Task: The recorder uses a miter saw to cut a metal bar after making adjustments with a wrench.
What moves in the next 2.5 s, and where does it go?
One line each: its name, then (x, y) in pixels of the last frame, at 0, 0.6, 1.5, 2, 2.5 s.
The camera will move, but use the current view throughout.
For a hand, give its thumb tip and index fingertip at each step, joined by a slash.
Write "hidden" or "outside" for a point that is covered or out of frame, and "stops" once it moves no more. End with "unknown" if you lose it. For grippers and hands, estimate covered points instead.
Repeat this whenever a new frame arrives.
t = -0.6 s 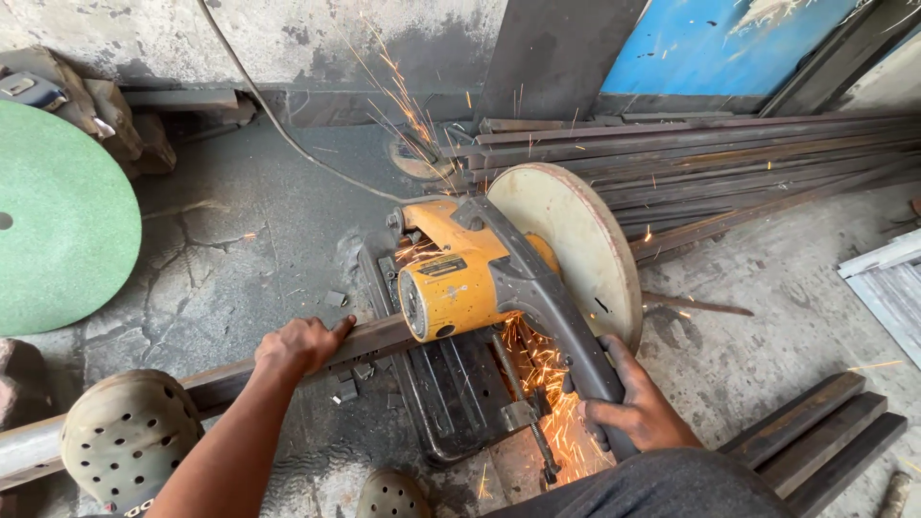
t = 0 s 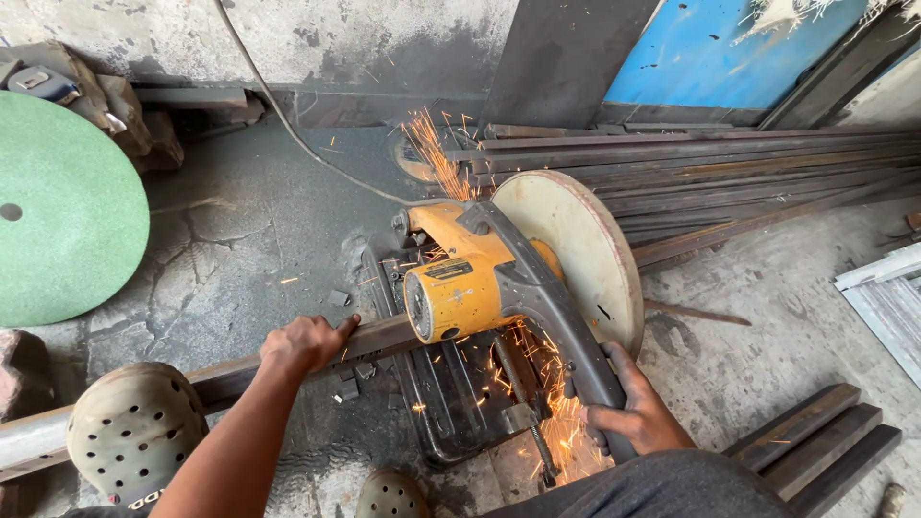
yellow miter saw head with grey handle: (508, 285) (511, 280) (522, 256) (538, 137) (538, 137)
long square metal bar: (373, 341) (377, 339) (389, 335) (376, 318) (363, 330)
left hand: (327, 343)/(357, 318) (329, 343)/(358, 317) (368, 330)/(337, 329) (355, 337)/(333, 314) (236, 339)/(230, 292)
right hand: (588, 412)/(614, 354) (590, 410)/(610, 350) (602, 349)/(620, 288) outside unknown

